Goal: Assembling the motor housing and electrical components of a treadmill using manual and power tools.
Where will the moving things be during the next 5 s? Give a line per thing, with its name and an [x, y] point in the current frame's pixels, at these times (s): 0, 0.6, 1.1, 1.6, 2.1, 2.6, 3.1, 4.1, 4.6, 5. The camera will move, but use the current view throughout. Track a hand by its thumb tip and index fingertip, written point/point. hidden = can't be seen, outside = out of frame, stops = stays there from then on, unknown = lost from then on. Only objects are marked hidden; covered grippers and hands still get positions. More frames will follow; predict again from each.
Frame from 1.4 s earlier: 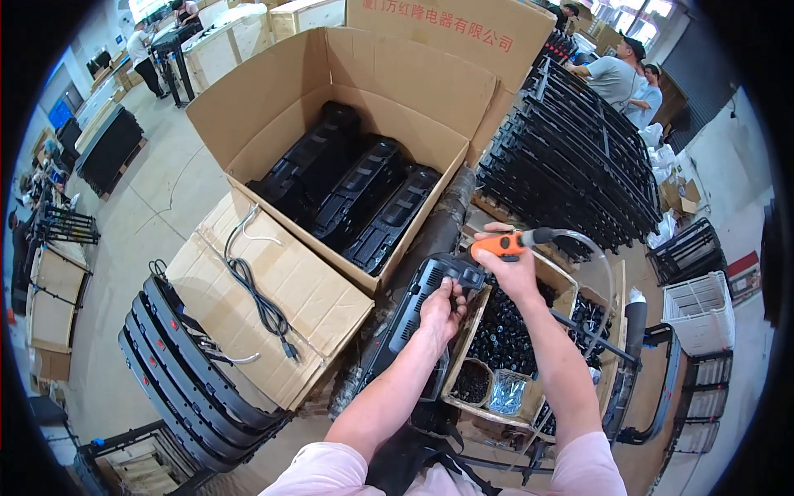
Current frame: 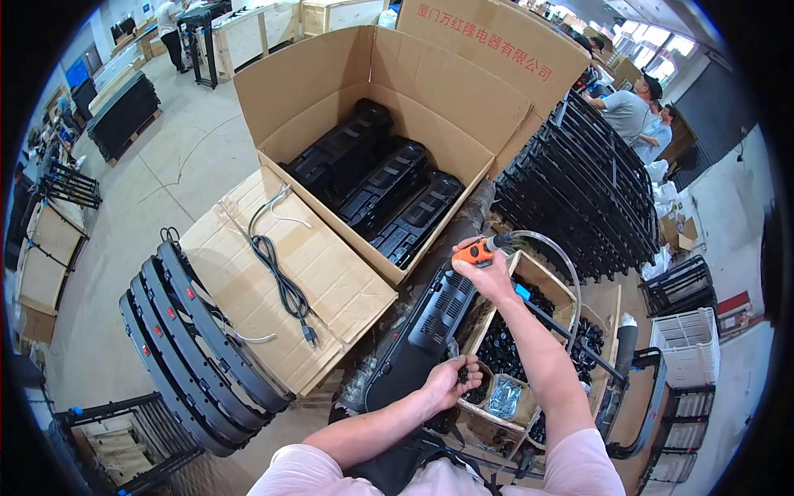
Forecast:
orange pneumatic screwdriver: [476, 252] [549, 341] outside outside [469, 433] stops
treadmill frame with black motor housing: [428, 329] [428, 329] [428, 329] [428, 329] [428, 329] [428, 329] [422, 337] [383, 318] [105, 368] [222, 383]
left hand: [461, 354]/[475, 358] [453, 364]/[464, 371] [461, 403]/[466, 413] [459, 416]/[452, 411] [464, 436]/[438, 434] [464, 434]/[439, 436] [475, 452]/[467, 447] [398, 460]/[401, 455] [179, 495]/[177, 480] [132, 439]/[130, 427]
right hand: [457, 265]/[461, 249] [529, 343]/[545, 320] outside outside/[479, 493] [476, 433]/[469, 430] [466, 485]/[458, 484] [553, 312]/[556, 308] [678, 389]/[682, 375] unknown

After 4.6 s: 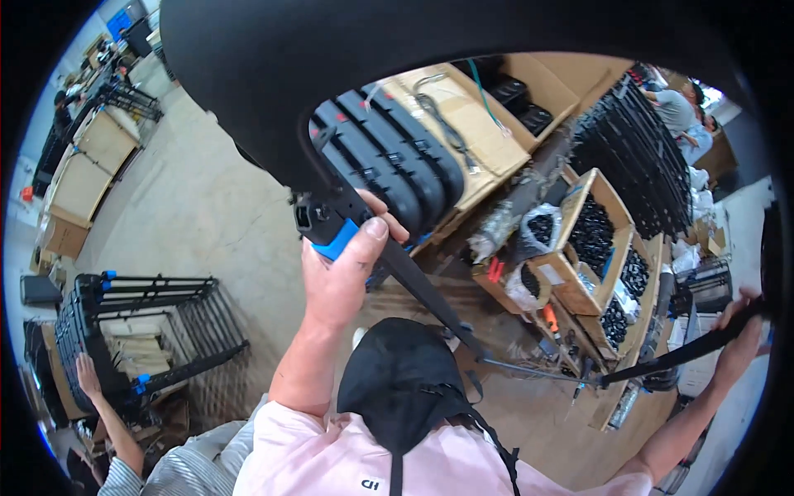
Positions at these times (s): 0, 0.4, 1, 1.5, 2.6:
treadmill frame with black motor housing: [422, 31] [432, 143] [339, 225] [326, 216] [314, 195]
left hand: [379, 219]/[379, 202] [251, 216]/[253, 204] [262, 185]/[260, 170] [269, 173]/[263, 151] [296, 315]/[295, 314]
right hand: [752, 314]/[741, 290] [547, 341]/[546, 328] [378, 327]/[376, 317] [358, 313]/[354, 300] [390, 356]/[393, 353]

